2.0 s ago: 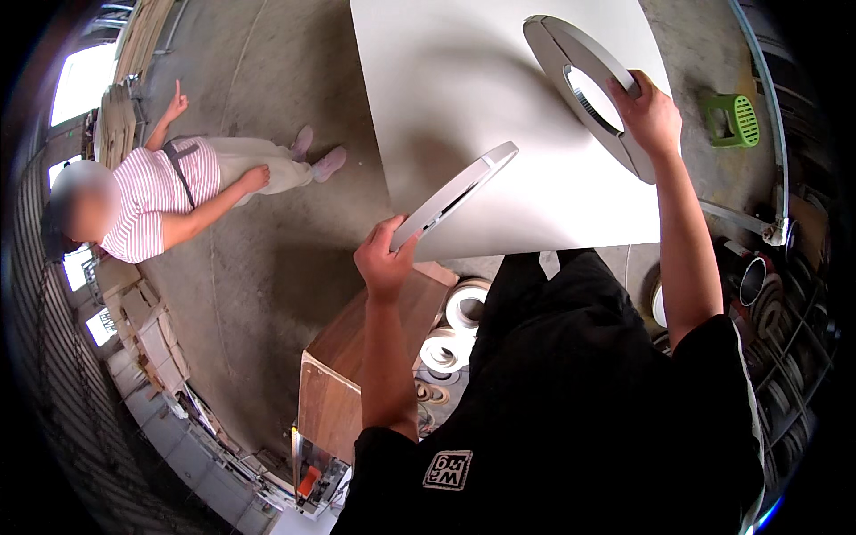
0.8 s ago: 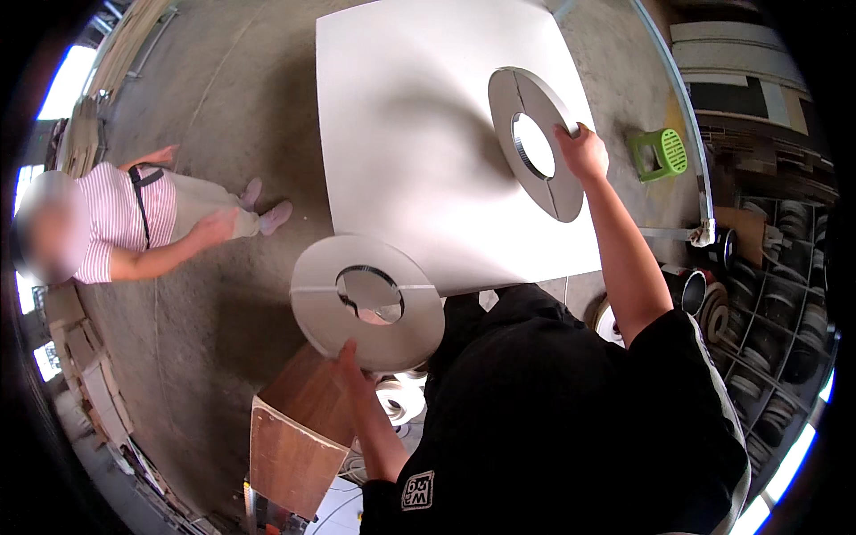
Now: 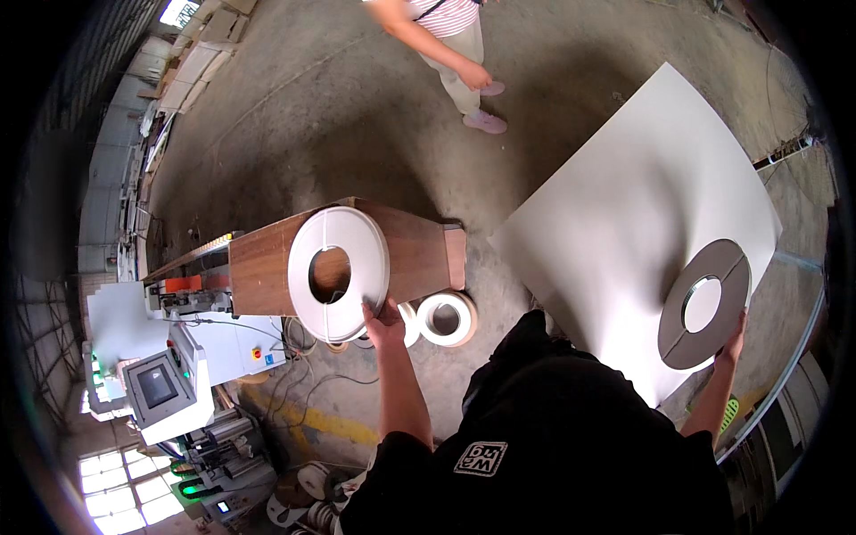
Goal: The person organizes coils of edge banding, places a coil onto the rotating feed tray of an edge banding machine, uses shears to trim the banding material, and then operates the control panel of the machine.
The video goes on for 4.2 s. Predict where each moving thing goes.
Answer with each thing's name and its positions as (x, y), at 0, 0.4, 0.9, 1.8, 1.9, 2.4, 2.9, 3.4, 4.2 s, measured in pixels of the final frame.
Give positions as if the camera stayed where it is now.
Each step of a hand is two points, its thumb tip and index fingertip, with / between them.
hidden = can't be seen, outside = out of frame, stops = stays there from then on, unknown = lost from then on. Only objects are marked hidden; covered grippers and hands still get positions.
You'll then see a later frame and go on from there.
large pale edge banding coil: (704, 304) (702, 305) (682, 286) (525, 352) (513, 375) (502, 428) (496, 455) (448, 494) (415, 477)
white binding straps: (325, 230) hidden hidden hidden hidden hidden hidden hidden (336, 328)
left hand: (360, 305)/(370, 296) (434, 279)/(439, 281) (512, 366)/(515, 366) (505, 464)/(500, 456) (501, 480)/(492, 469) (484, 504)/(497, 494) (458, 510)/(471, 499) (408, 524)/(420, 522) (397, 469)/(403, 467)
right hand: (746, 312)/(733, 307) (745, 322)/(731, 311) (707, 310)/(701, 297) (532, 387)/(519, 389) (510, 421)/(501, 424) (465, 496)/(467, 493) (446, 482)/(453, 469) (422, 424)/(431, 415) (375, 409)/(377, 393)

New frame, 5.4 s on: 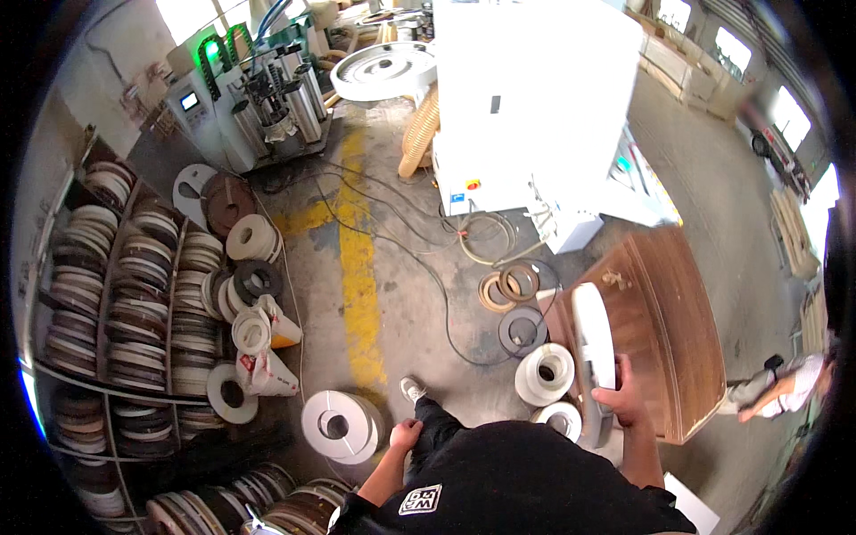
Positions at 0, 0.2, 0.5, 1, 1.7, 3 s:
large pale edge banding coil: (593, 361) (466, 309) (347, 239) (282, 181) (258, 121) (316, 71)
white binding straps: (547, 371) (499, 348) (397, 261) (320, 165) (280, 115) (331, 75)
left hand: (420, 422)/(416, 423) (397, 364)/(406, 358) (316, 291)/(328, 282) (254, 235)/(257, 231) (244, 151)/(246, 153) (297, 85)/(300, 86)
right hand: (595, 395)/(606, 361) (524, 342)/(504, 312) (416, 240)/(398, 230) (333, 158)/(336, 166) (352, 86)/(370, 88) (376, 66)/(392, 63)

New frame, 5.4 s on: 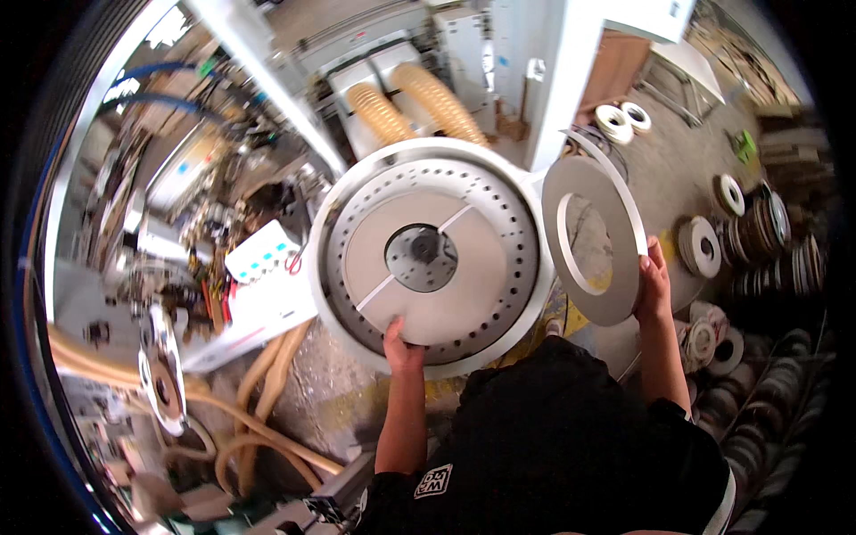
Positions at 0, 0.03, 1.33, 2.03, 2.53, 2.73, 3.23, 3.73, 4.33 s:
thin white edge banding coil with loose end: (593, 241) (606, 245) (722, 174) (649, 28) (617, 25) (612, 25) (612, 25) hidden hidden
left hand: (401, 319)/(403, 306) (402, 316)/(403, 305) (628, 157)/(622, 158) (659, 171)/(657, 176) (664, 159)/(661, 165) (670, 172)/(666, 177) (691, 238)/(684, 242) (680, 294)/(674, 298) (642, 393)/(642, 390)
right hand: (644, 260)/(641, 249) (652, 264)/(651, 255) (717, 183)/(721, 191) (648, 37)/(651, 35) (620, 43)/(619, 35) (643, 89)/(638, 82) (683, 159)/(677, 168) (640, 230)/(637, 231) (472, 295)/(443, 270)

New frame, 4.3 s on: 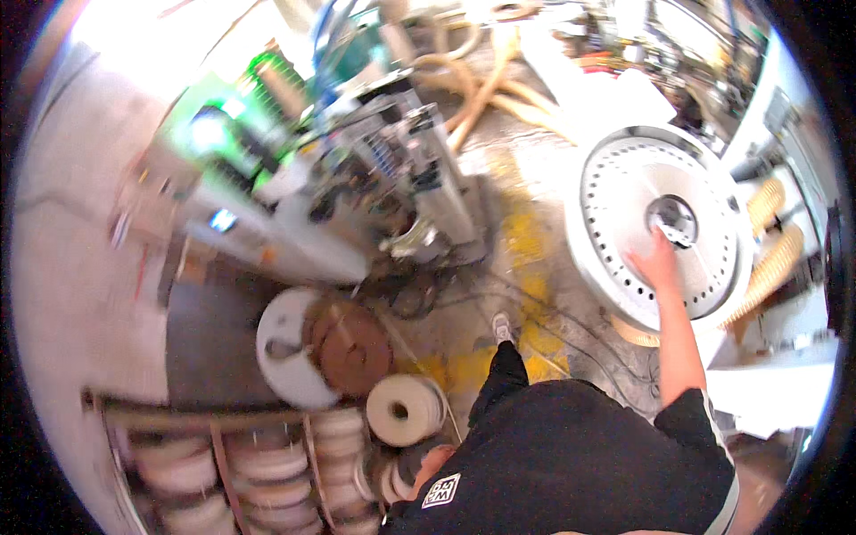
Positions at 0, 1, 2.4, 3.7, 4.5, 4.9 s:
red-handled scissors: hidden (648, 98) (659, 108) (625, 201) (618, 120) (595, 113)
white binding straps: hidden (682, 205) (682, 205) (682, 205) (703, 229) (689, 236)
left hand: (451, 443)/(454, 444) (540, 163)/(538, 168) (658, 108)/(659, 115) (618, 201)/(628, 192) (619, 124)/(607, 121) (596, 117)/(587, 117)
right hand: (630, 253)/(653, 230) (605, 205)/(643, 210) (618, 169)/(642, 195) (599, 180)/(608, 193) (697, 224)/(700, 240) (696, 232)/(694, 237)

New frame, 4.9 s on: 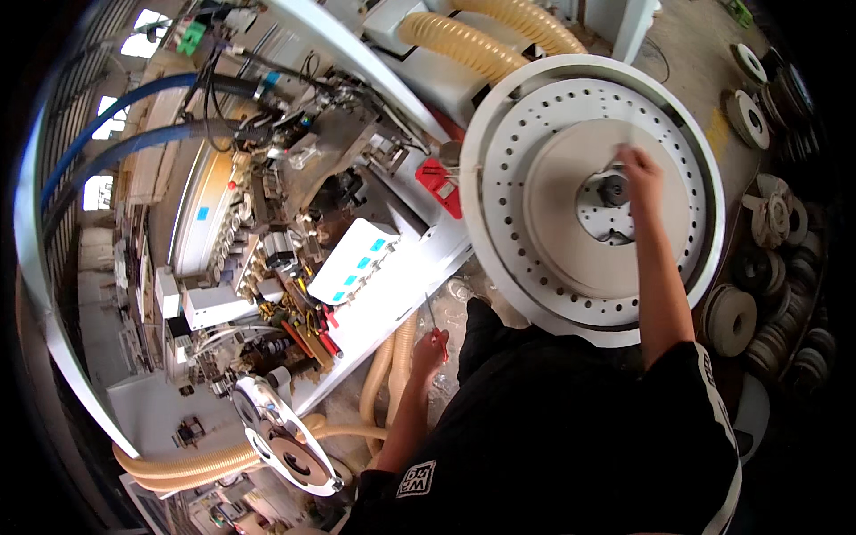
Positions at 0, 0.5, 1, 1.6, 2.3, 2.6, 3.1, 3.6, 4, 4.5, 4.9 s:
large pale edge banding coil: (609, 207) (609, 207) (609, 207) (615, 209) (611, 207) (610, 207) (595, 200) (571, 184) (575, 193) (577, 189) (569, 182)
red-handled scissors: (436, 330) (410, 252) (400, 237) (400, 237) hidden hidden hidden (417, 245) (418, 254) (425, 212) (419, 251)
white binding straps: (621, 158) (549, 211) (416, 284) (265, 277) hidden hidden hidden hidden hidden hidden hidden
left hand: (445, 329)/(442, 338) (414, 265)/(408, 256) (388, 298)/(391, 291) (253, 258)/(246, 245) (455, 186)/(458, 171) (447, 183)/(446, 180) (406, 194)/(406, 191) (424, 258)/(418, 246) (426, 263)/(426, 258) (433, 213)/(431, 224) (424, 252)/(419, 257)
right hand: (623, 150)/(620, 151) (553, 229)/(547, 232) (444, 228)/(448, 223) (517, 200)/(514, 188) (512, 189)/(507, 183) (505, 189)/(503, 179) (456, 177)/(455, 174) (454, 181)/(452, 180) (446, 185)/(445, 180) (447, 183)/(446, 178) (455, 173)/(453, 170)

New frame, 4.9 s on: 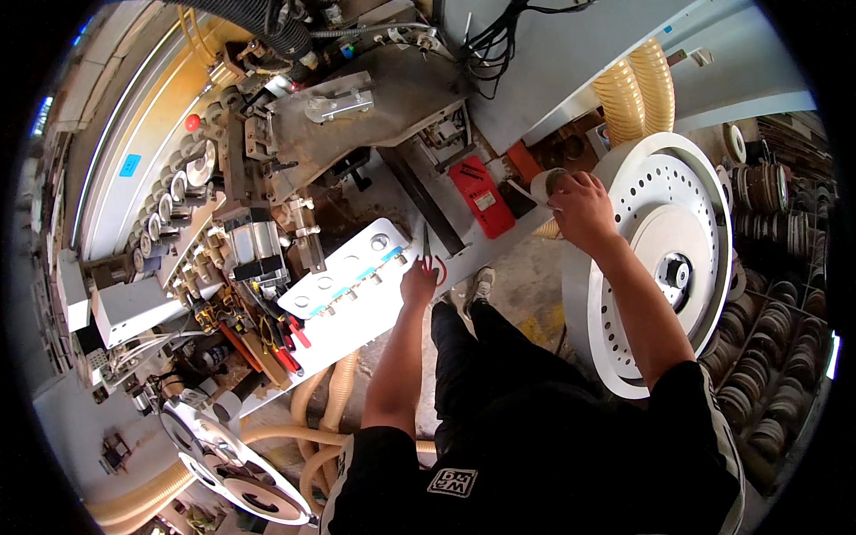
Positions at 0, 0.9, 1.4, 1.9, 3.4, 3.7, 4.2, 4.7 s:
large pale edge banding coil: (669, 267) (663, 247) (648, 236) (651, 228) (635, 187) hidden hidden hidden
left hand: (437, 267)/(426, 270) (266, 223)/(246, 203) (261, 214)/(238, 191) (261, 214)/(238, 190) (268, 211)/(242, 187) stops
right hand: (559, 210)/(554, 204) (444, 129)/(437, 121) (411, 117)/(408, 113) (409, 111)/(408, 98) (424, 94)/(430, 81) (433, 92)/(437, 82) (460, 85)/(465, 78) (445, 78)/(458, 70)

